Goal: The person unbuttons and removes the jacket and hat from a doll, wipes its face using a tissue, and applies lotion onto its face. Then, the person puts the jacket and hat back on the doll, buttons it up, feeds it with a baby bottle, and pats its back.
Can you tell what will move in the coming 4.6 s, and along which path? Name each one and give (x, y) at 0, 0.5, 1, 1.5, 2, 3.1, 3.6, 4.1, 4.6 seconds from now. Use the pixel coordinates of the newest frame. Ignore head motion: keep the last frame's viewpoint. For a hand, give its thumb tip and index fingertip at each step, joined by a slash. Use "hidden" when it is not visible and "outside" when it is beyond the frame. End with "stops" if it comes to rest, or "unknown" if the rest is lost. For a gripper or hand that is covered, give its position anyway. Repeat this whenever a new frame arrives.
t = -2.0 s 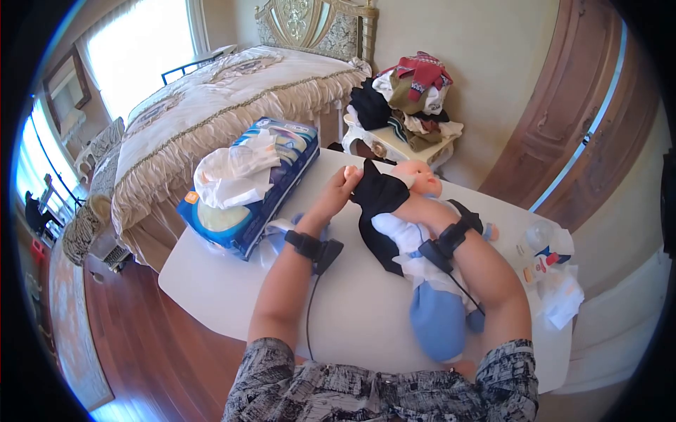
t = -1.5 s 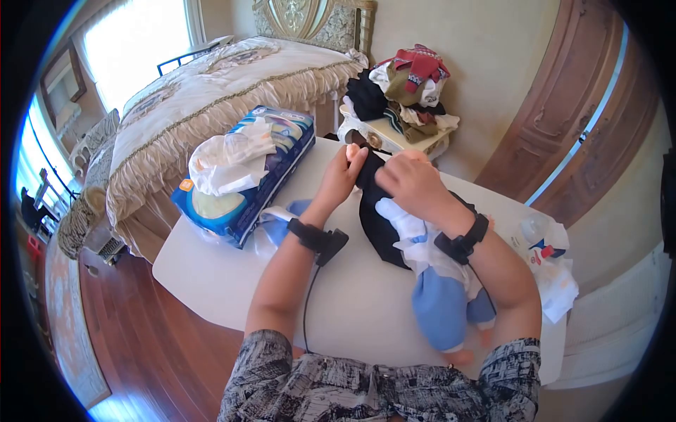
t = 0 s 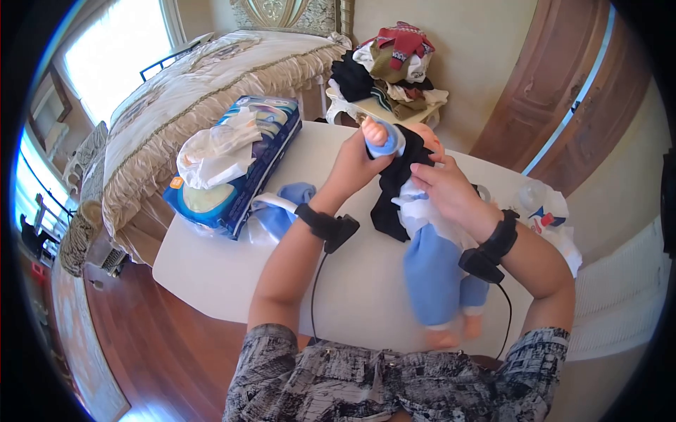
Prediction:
baby doll in blue and white outfit: (431, 224) (444, 226) (443, 220) (424, 225) (415, 232) (418, 225) stops
black buttoned doll jacket: (397, 185) (405, 192) (407, 202) (419, 229) (416, 235) (417, 220) (423, 223) (429, 230) (428, 228)
left hand: (393, 155)/(385, 137) (410, 138)/(395, 114) (391, 151)/(382, 129) (337, 210)/(336, 177) (334, 223)/(341, 185) (369, 161)/(374, 144) (371, 160)/(379, 149) (442, 180)/(446, 178) (445, 170)/(445, 159)
right hand: (412, 168)/(427, 153) (410, 187)/(409, 184) (398, 263)/(401, 234) (471, 286)/(469, 274) (388, 190)/(396, 186) (436, 211)/(436, 172) (464, 227)/(461, 207) (456, 207)/(461, 201) (489, 168)/(484, 161)

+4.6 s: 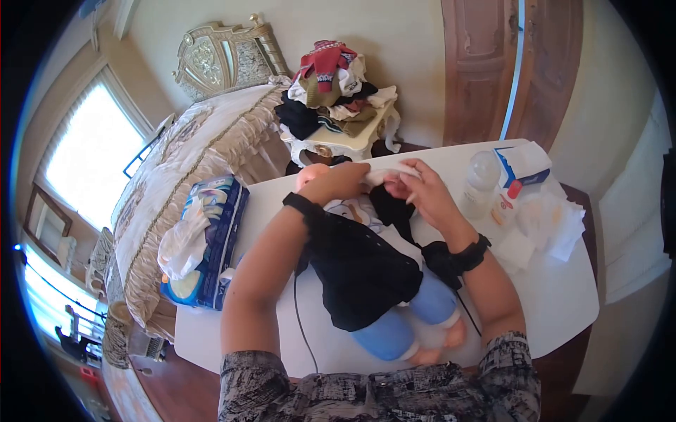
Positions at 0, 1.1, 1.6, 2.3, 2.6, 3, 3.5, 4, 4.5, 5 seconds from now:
black buttoned doll jacket: (361, 258) (361, 254) (355, 246) (329, 249) (326, 260) (352, 260) stops
left hand: (365, 191)/(365, 178) (340, 168)/(344, 161) (315, 189)/(322, 185) (356, 294)/(356, 277) (335, 313)/(341, 306) (312, 217)/(313, 208) (317, 210)/(316, 202) (321, 212)/(322, 203) (326, 210)/(326, 203) (331, 210)/(327, 205)
right hand: (402, 173)/(398, 165) (410, 208)/(411, 198) (384, 283)/(384, 269) (372, 279)/(363, 263) (375, 303)/(369, 292) (355, 200)/(350, 197) (340, 211)/(336, 207) (342, 209)/(342, 205) (340, 205)/(339, 200) (336, 204)/(337, 203)

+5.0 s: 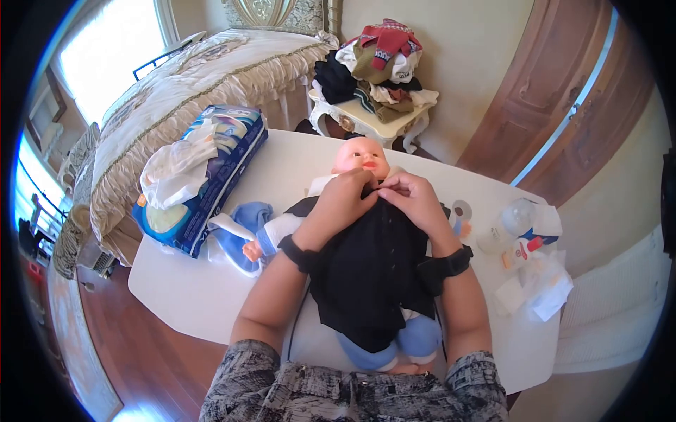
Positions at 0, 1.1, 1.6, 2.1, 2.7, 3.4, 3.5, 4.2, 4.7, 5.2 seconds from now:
black buttoned doll jacket: (372, 255) (375, 254) (376, 254) (378, 254) (375, 249) (380, 253) (380, 253) (386, 255) stops
left hand: (375, 195)/(371, 188) (378, 194)/(378, 187) (377, 193)/(378, 186) (374, 200)/(370, 192) (363, 247)/(363, 240) (381, 227)/(386, 220) (379, 224)/(384, 217) (387, 219)/(395, 209) (389, 211)/(394, 201) (386, 212)/(396, 191)
right hand: (382, 191)/(382, 189) (389, 188)/(394, 183) (388, 191)/(392, 184) (400, 201)/(405, 192) (419, 257)/(419, 254) (392, 245)/(395, 236) (392, 243)/(394, 236) (397, 223)/(399, 217) (396, 213)/(399, 211) (394, 214)/(396, 213)

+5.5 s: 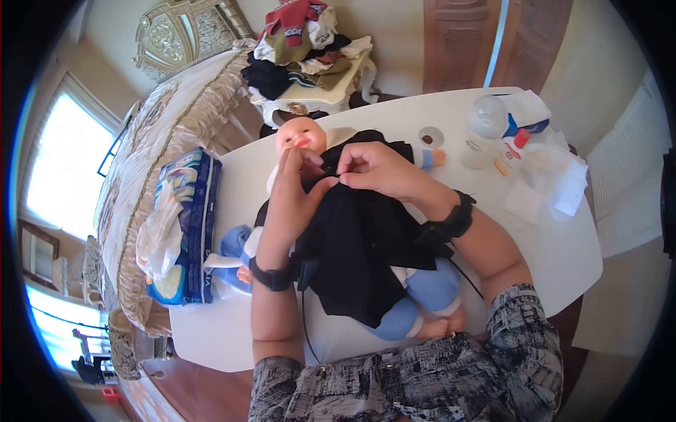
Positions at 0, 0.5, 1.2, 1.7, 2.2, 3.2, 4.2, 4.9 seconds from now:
black buttoned doll jacket: (359, 227) (353, 225) (336, 236) (331, 243) (336, 237) (336, 226) (337, 233) (344, 228)
left hand: (329, 181)/(322, 157) (331, 184)/(329, 176) (326, 179)/(324, 176) (323, 192)/(319, 183) (346, 239)/(342, 217) (339, 263)/(350, 241) (345, 235)/(348, 222) (348, 222)/(345, 211)
right hand: (341, 180)/(342, 177) (338, 175)/(342, 174) (340, 179)/(340, 168) (338, 192)/(334, 177) (381, 254)/(373, 225) (367, 238)/(362, 227) (363, 227)/(355, 218) (359, 215)/(357, 208)

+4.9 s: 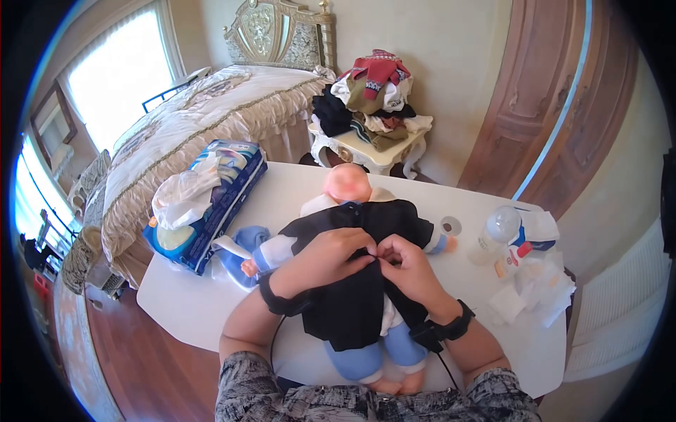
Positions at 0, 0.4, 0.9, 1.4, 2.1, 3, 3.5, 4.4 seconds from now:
black buttoned doll jacket: (361, 266) (354, 273) (336, 271) (343, 270) (355, 278) (363, 283) stops
left hand: (368, 262)/(370, 252) (367, 263)/(366, 252) (366, 268)/(363, 260) (371, 265)/(367, 255) (372, 272)/(374, 267) (374, 277)/(376, 267) (381, 281)/(380, 272) (380, 275)/(378, 268)
right hand: (376, 261)/(377, 255) (374, 261)/(377, 257) (374, 268)/(377, 265) (382, 265)/(386, 263) (384, 271)/(387, 262) stops

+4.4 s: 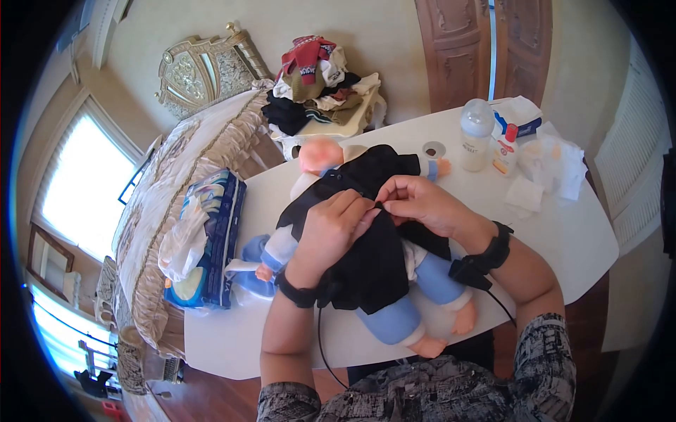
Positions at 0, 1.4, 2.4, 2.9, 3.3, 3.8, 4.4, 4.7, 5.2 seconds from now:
black buttoned doll jacket: (368, 226) (357, 234) (367, 230) (365, 223) (355, 220) (355, 221) (363, 219) stops
left hand: (376, 213)/(370, 207) (371, 305)/(376, 292) (391, 278)/(395, 263) (384, 242)/(385, 234) (386, 229)/(383, 220) (387, 229)/(378, 221) (384, 227)/(383, 214) (386, 227)/(386, 216) (383, 221)/(383, 213)
right hand: (384, 206)/(379, 202) (449, 277)/(446, 267) (418, 265)/(418, 255) (398, 238)/(394, 231) (399, 226)/(397, 219) (395, 221)/(395, 220) (396, 219)/(399, 214) (395, 227)/(394, 214) (396, 222)/(393, 215)

